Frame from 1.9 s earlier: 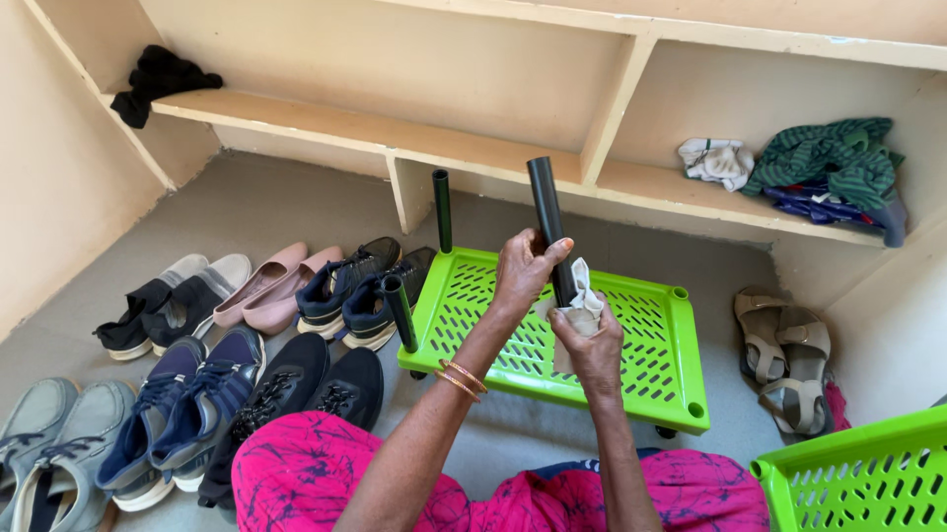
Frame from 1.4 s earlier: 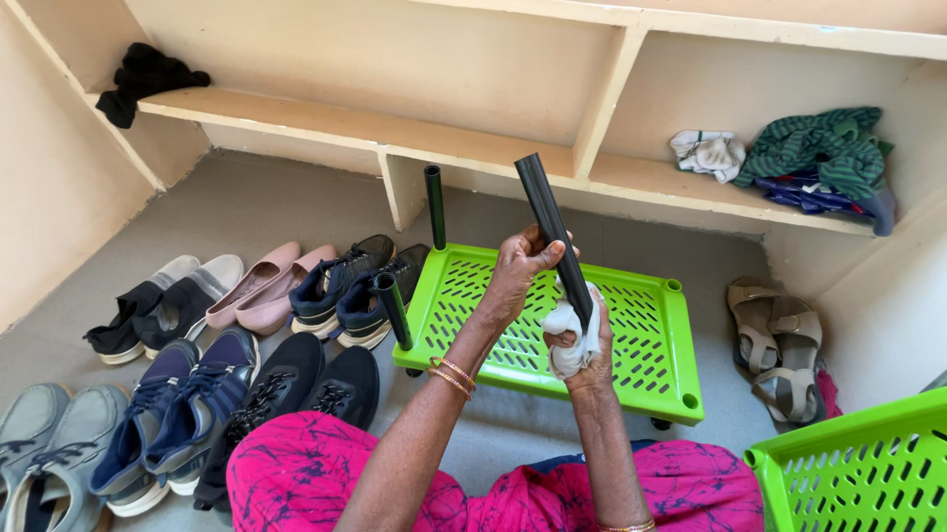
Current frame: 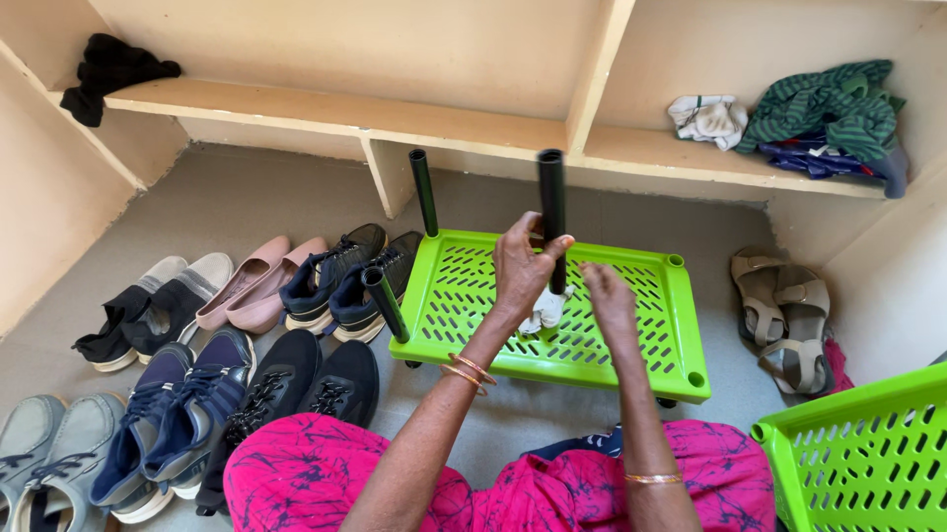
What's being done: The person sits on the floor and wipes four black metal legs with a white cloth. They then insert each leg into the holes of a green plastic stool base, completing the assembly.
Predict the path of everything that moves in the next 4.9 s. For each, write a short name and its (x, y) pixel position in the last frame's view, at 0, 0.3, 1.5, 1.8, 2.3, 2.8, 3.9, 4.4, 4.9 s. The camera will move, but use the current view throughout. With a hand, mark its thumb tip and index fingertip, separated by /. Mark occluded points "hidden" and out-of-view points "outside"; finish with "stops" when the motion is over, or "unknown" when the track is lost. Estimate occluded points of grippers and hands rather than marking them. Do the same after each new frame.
black metal leg: (553, 222) (621, 242) (745, 282) (745, 254) (713, 228) (706, 229) (692, 217) (690, 214) (691, 210)
left hand: (572, 238)/(554, 232) (613, 268)/(603, 251) (693, 344)/(670, 304) (657, 336)/(654, 298) (657, 337)/(652, 305) (656, 337)/(649, 306) (685, 330)/(685, 299) stops
right hand: (582, 269)/(581, 266) (608, 259)/(623, 239) (717, 295)/(742, 277) (718, 258)/(744, 243) (694, 233)/(716, 221) (687, 235)/(707, 221) (687, 194)/(693, 195) (690, 184)/(685, 200) (682, 188)/(682, 197)

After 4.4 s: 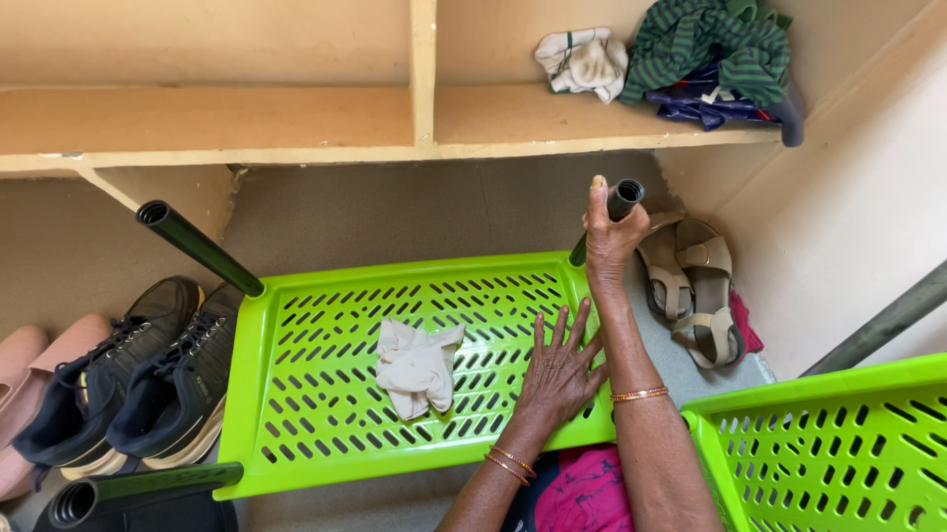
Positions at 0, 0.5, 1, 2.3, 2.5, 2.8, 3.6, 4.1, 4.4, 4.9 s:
left hand: (614, 366)/(607, 323) (616, 366)/(610, 321) (610, 367)/(604, 325) (617, 355)/(603, 304) (617, 354)/(603, 305) (618, 357)/(603, 307) (618, 360)/(604, 311) (611, 357)/(602, 302) (618, 357)/(605, 306) (611, 357)/(598, 310)
right hand: (598, 185)/(595, 206) (590, 196)/(591, 206) (598, 187)/(592, 203) (594, 189)/(592, 204) (599, 193)/(598, 196) (600, 175)/(600, 200) (583, 209)/(590, 223) (606, 187)/(594, 206) (587, 207)/(589, 212) (599, 191)/(590, 208)

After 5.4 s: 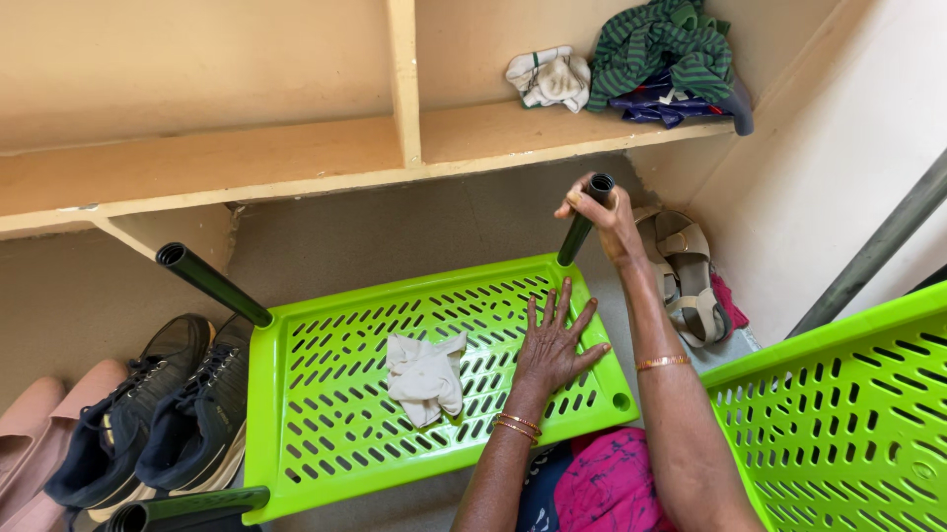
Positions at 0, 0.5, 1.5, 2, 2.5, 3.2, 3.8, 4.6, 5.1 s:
right hand: (573, 196)/(573, 199) (582, 169)/(575, 189) (579, 187)/(573, 205) (569, 181)/(574, 194) (581, 167)/(576, 184) (573, 193)/(567, 215) (574, 200)/(575, 201) (572, 182)/(575, 199) (570, 193)/(571, 210)

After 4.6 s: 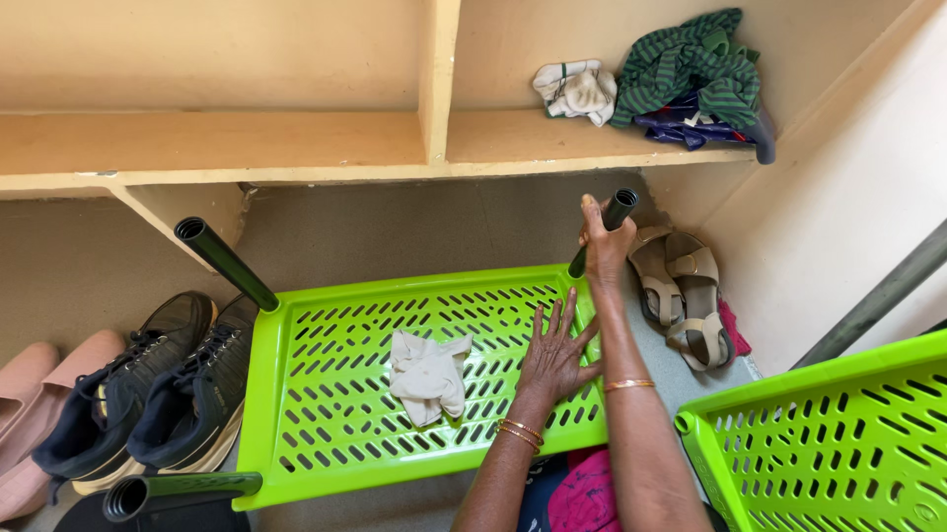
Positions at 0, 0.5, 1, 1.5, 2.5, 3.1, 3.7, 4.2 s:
white cloth: (428, 374) (428, 374) (428, 374) (428, 374) (428, 374) (428, 374) (410, 369) (594, 329)
left hand: (614, 363)/(599, 316) (609, 362)/(597, 312) (613, 356)/(599, 310) (614, 363)/(602, 313) (613, 384)/(601, 328) (610, 380)/(590, 326) (380, 458)/(369, 441) (469, 490)/(448, 426)
right hand: (588, 200)/(590, 217) (585, 210)/(584, 227) (588, 213)/(594, 216) (597, 187)/(596, 206) (571, 224)/(575, 241) (579, 234)/(602, 230) (385, 411)/(385, 381) (573, 342)/(575, 326)

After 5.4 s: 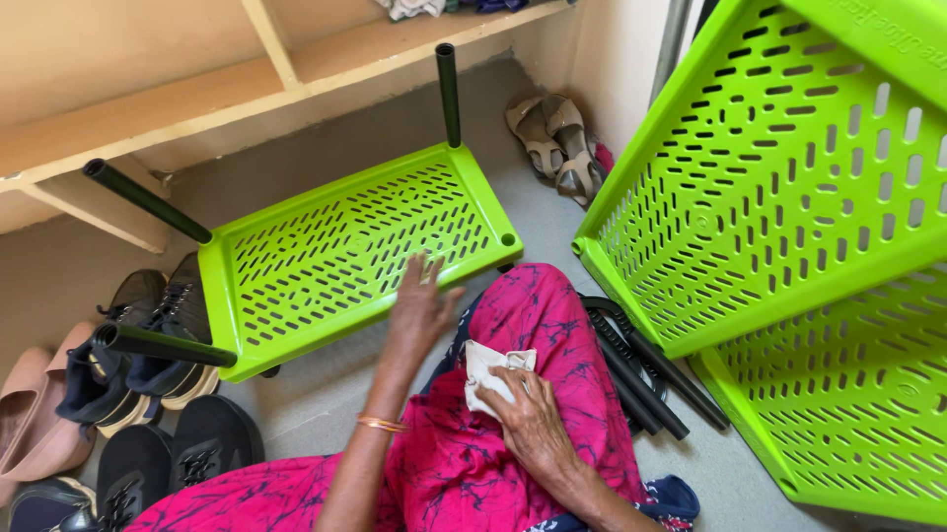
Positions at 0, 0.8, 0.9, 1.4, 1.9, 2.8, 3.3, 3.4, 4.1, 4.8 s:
white cloth: (496, 375) (519, 404) (519, 404) (519, 404) (503, 400) (453, 269) (384, 230) (369, 221) (358, 225) (327, 275)
black metal leg: hidden (616, 362) (615, 356) (648, 375) (362, 227) (379, 227) (390, 221) (383, 228) (361, 235) (309, 243)
left hand: (463, 291)/(439, 257) (586, 299)/(576, 286) (589, 304)/(579, 294) (579, 339)/(597, 320) (402, 256)/(398, 242) (434, 255)/(430, 249) (397, 288)/(393, 263) (397, 284)/(399, 273) (356, 259)/(358, 256) (269, 166)/(276, 169)
right hand: (505, 412)/(480, 387) (628, 388)/(637, 368) (631, 389)/(639, 369) (639, 362)/(638, 355) (496, 431)/(485, 387) (458, 234)/(459, 249) (360, 225)/(398, 209) (339, 204)/(370, 195) (343, 230)/(343, 227) (314, 290)/(317, 289)

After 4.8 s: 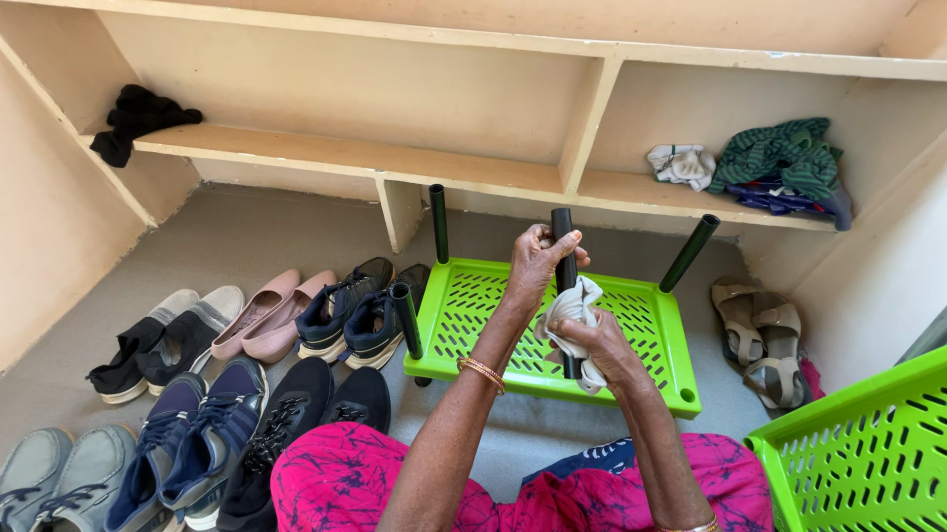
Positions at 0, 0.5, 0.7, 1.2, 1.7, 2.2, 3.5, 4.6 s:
white cloth: (573, 321) (587, 343) (601, 323) (627, 317) (579, 305) (592, 340) (562, 293) (592, 290)
black metal leg: (567, 293) (568, 292) (572, 273) (570, 275) (538, 252) (566, 249) (517, 240) (527, 241)
left hand: (575, 233)/(569, 235) (556, 242)/(544, 210) (562, 276)/(577, 254) (546, 270)/(549, 254) (554, 253)/(554, 262) (568, 255)/(571, 243) (537, 253)/(524, 242) (550, 239)/(526, 242)
right hand: (558, 325)/(550, 325) (572, 335)/(565, 338) (587, 314)/(579, 318) (622, 297)/(607, 302) (548, 308)/(560, 290) (579, 321)/(563, 314) (544, 301)/(560, 286) (591, 291)/(615, 274)

